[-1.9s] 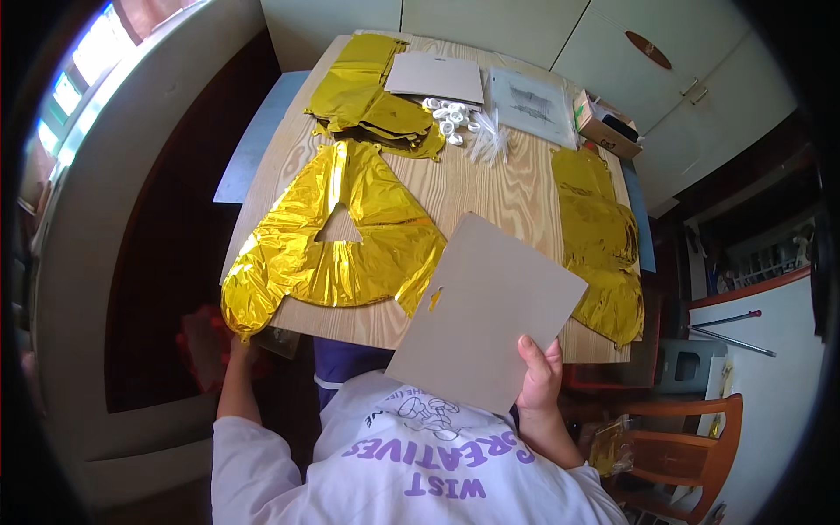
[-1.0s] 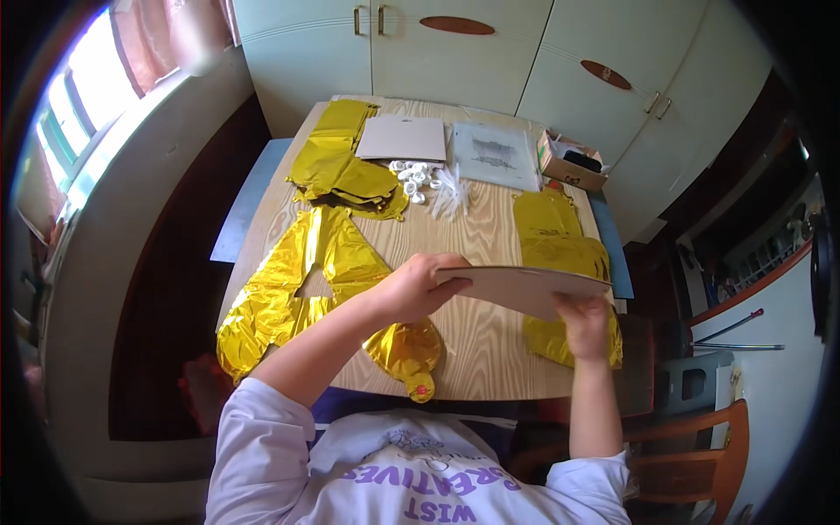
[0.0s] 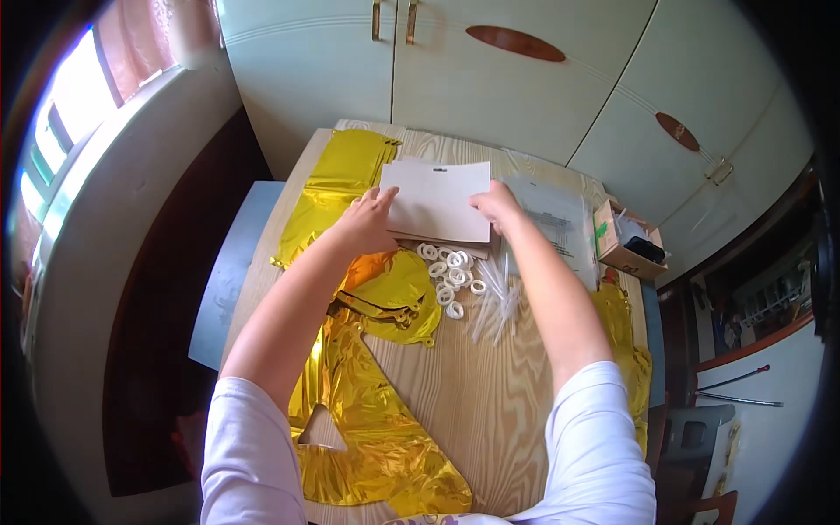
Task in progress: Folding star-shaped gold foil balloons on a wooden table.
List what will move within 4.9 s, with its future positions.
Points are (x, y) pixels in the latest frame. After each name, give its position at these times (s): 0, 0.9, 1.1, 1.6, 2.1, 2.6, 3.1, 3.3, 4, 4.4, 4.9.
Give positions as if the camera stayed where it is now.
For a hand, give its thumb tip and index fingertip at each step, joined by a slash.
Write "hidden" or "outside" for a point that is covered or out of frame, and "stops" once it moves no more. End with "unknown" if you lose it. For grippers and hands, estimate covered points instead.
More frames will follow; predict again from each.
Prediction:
left hand: (388, 243)/(393, 189) (392, 248)/(401, 183) (394, 241)/(396, 180) (392, 246)/(383, 196) (390, 245)/(384, 210) (385, 242)/(382, 205) (380, 237)/(380, 196) (383, 237)/(390, 196) (264, 415)/(250, 380) (248, 456)/(230, 428) (244, 446)/(226, 418)
right hand: (468, 199)/(468, 195) (421, 172)/(432, 164) (426, 174)/(433, 163) (429, 183)/(451, 178) (433, 185)/(456, 177) (465, 180)/(482, 170) (534, 281)/(536, 236) (533, 279)/(539, 237) (503, 396)/(504, 372) (429, 465)/(431, 439) (503, 317)/(506, 307)

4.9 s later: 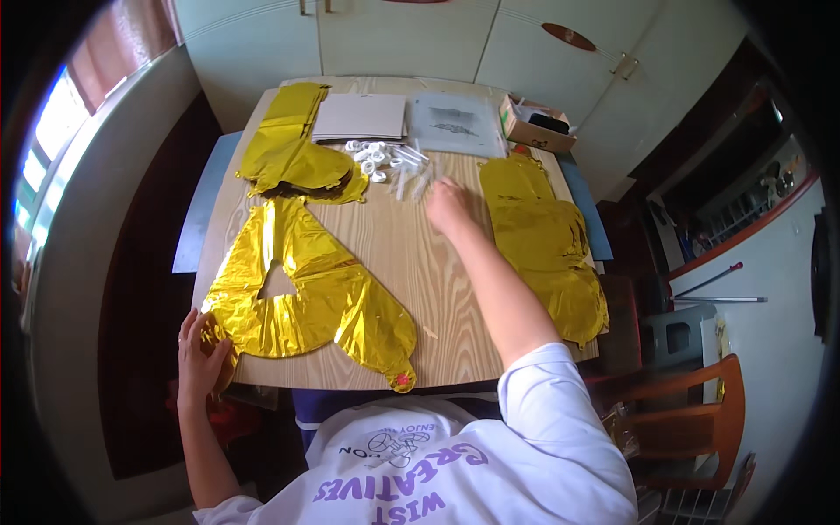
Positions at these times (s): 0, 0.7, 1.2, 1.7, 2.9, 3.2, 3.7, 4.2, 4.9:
left hand: (222, 344)/(206, 317) (209, 355)/(185, 333) (196, 359)/(189, 350) (386, 368)/(371, 347) (397, 373)/(364, 323) (353, 348)/(351, 336) (331, 332)/(324, 343) (347, 335)/(339, 338) (313, 319)/(314, 320)
right hand: (432, 194)/(435, 188) (419, 224)/(416, 202) (363, 316)/(357, 286) (415, 358)/(413, 351) (389, 342)/(398, 336) (393, 341)/(397, 332) (505, 314)/(519, 279) (405, 347)/(405, 337) (450, 317)/(441, 300)

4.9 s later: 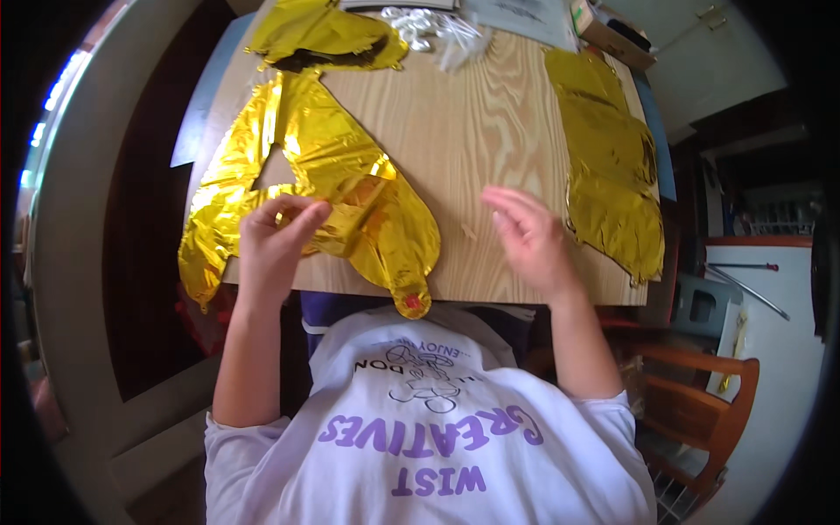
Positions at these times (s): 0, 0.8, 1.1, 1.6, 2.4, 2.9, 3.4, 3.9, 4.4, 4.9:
gold foil letter A balloon: (295, 190) (295, 185) (305, 168) (287, 177) (282, 176) (287, 172) (278, 186) (278, 189) (298, 171) (241, 161)
left hand: (321, 206)/(322, 208) (320, 241)/(303, 206) (331, 176)/(306, 185) (262, 174)/(270, 176) (280, 199)/(269, 188) (305, 185)/(293, 189) (378, 169)/(364, 182) (362, 219)/(353, 180) (331, 177)/(310, 183) (175, 146)/(176, 144)
right hand: (494, 219)/(486, 196) (382, 249)/(375, 215) (381, 255)/(368, 206) (349, 187)/(355, 178) (324, 184)/(330, 152) (328, 191)/(345, 179) (366, 243)/(392, 243) (404, 228)/(429, 256) (328, 275)/(329, 258) (344, 192)/(340, 141)

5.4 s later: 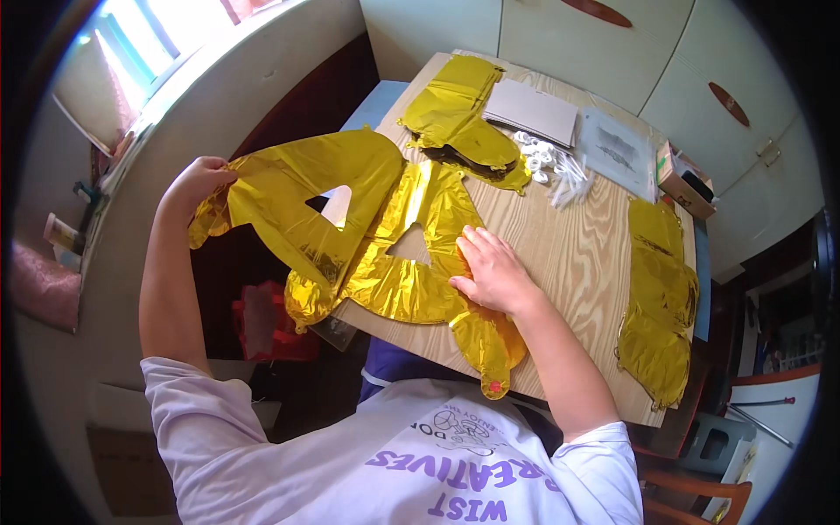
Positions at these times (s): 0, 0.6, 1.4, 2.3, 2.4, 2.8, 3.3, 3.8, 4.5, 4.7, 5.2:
gold foil letter A balloon: (312, 210) (300, 237) (181, 286) (555, 286) (549, 288) (542, 298) (542, 313) stops
gold foil bottle-shaped balloon: (659, 297) (659, 297) (659, 297) (659, 297) (659, 297) (659, 297) (659, 297) (659, 290) (662, 283) (665, 287) (716, 322)
left hand: (235, 176)/(233, 181) (218, 246)/(221, 247) (170, 289)/(173, 273) (487, 294)/(497, 258) (480, 309)/(487, 266) (513, 301)/(530, 256) (503, 305)/(521, 260) (554, 282)/(555, 258) (628, 247)/(627, 234) (654, 282)/(660, 262) (631, 331)/(650, 265)
right hand: (454, 281)/(463, 239) (459, 281)/(467, 237) (471, 268)/(480, 238) (625, 335)/(624, 322) (637, 332)/(648, 318) (613, 344)/(620, 325) (650, 299)/(662, 299) (670, 292)/(668, 291) (693, 301)/(688, 298) (694, 301)/(689, 298) (748, 342)/(746, 325)

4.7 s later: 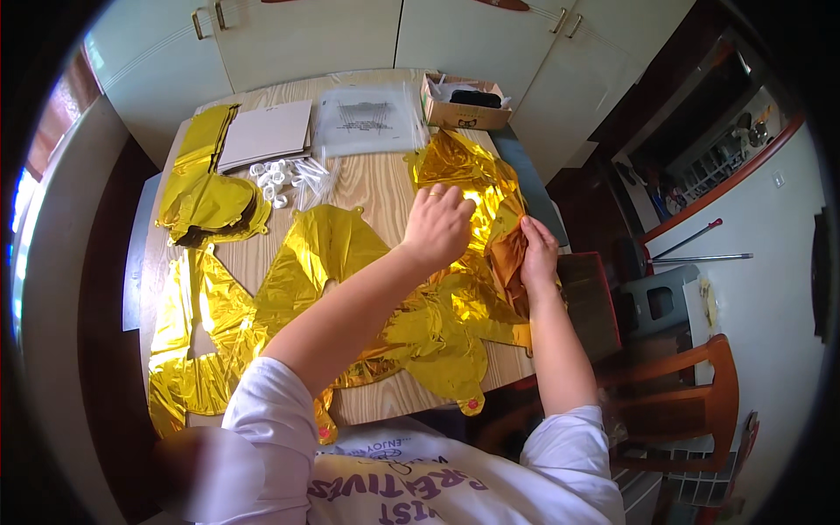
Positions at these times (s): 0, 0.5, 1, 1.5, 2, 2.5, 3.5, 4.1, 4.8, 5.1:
gold foil bottle-shaped balloon: (479, 223) (565, 223) (666, 253) (405, 296) (363, 320) (371, 318) (384, 321) (376, 326) (373, 314) (373, 314)
bunch of clear plastic straws: (312, 181) (312, 181) (312, 181) (312, 181) (312, 181) (312, 181) (312, 181) (308, 169) (306, 163) (307, 161)
left hand: (459, 227)/(455, 203) (459, 290)/(451, 210) (468, 244)/(447, 192) (407, 159)/(417, 154) (332, 306)/(333, 270) (319, 314)/(316, 273) (312, 274)/(307, 265) (343, 198)/(357, 176) (334, 197)/(345, 180) (335, 193)/(347, 179)
right hand: (525, 217)/(519, 215) (620, 220)/(607, 205) (694, 240)/(678, 218) (394, 288)/(388, 272) (341, 313)/(345, 273) (381, 318)/(373, 280) (369, 236)/(368, 210) (366, 239)/(367, 214) (375, 165)/(371, 162) (369, 150)/(370, 154)

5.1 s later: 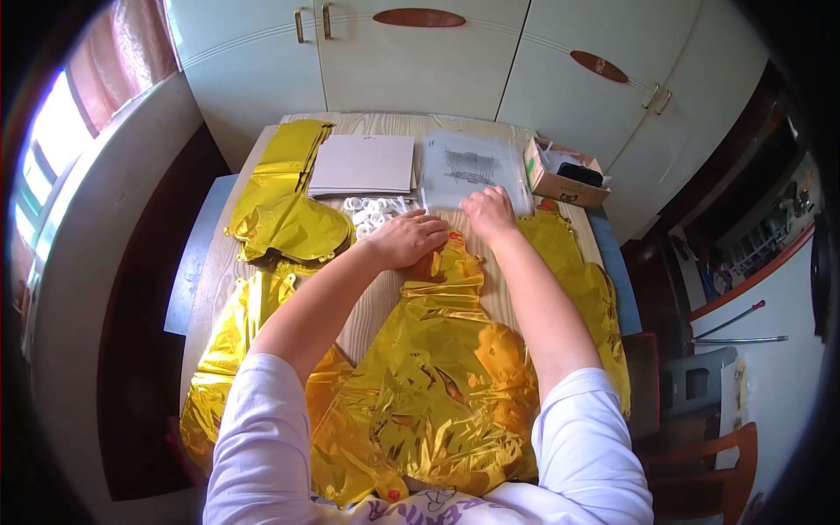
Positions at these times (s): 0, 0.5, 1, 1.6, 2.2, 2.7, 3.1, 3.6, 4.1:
gold foil bottle-shaped balloon: (444, 374) (444, 374) (445, 368) (442, 368) (444, 370) (442, 388) (444, 386) (444, 399) (444, 399)
bunch of clear plastic straws: (408, 207) (405, 200) (415, 208) (437, 210) (413, 225) stops
left hand: (433, 247)/(446, 235) (433, 240)/(449, 225) (409, 252)/(419, 243) (420, 235)/(434, 228) (361, 398)/(379, 369) (363, 401)/(379, 370) (363, 397)/(377, 365) (260, 397)/(250, 362) (193, 417)/(182, 403)
right hand: (470, 207)/(469, 211) (470, 195)/(468, 199) (457, 262)/(460, 243) (464, 270)/(465, 250) (445, 421)/(446, 373) (456, 447)/(444, 400) (454, 446)/(440, 401) (452, 490)/(450, 471) (401, 487)/(392, 496)

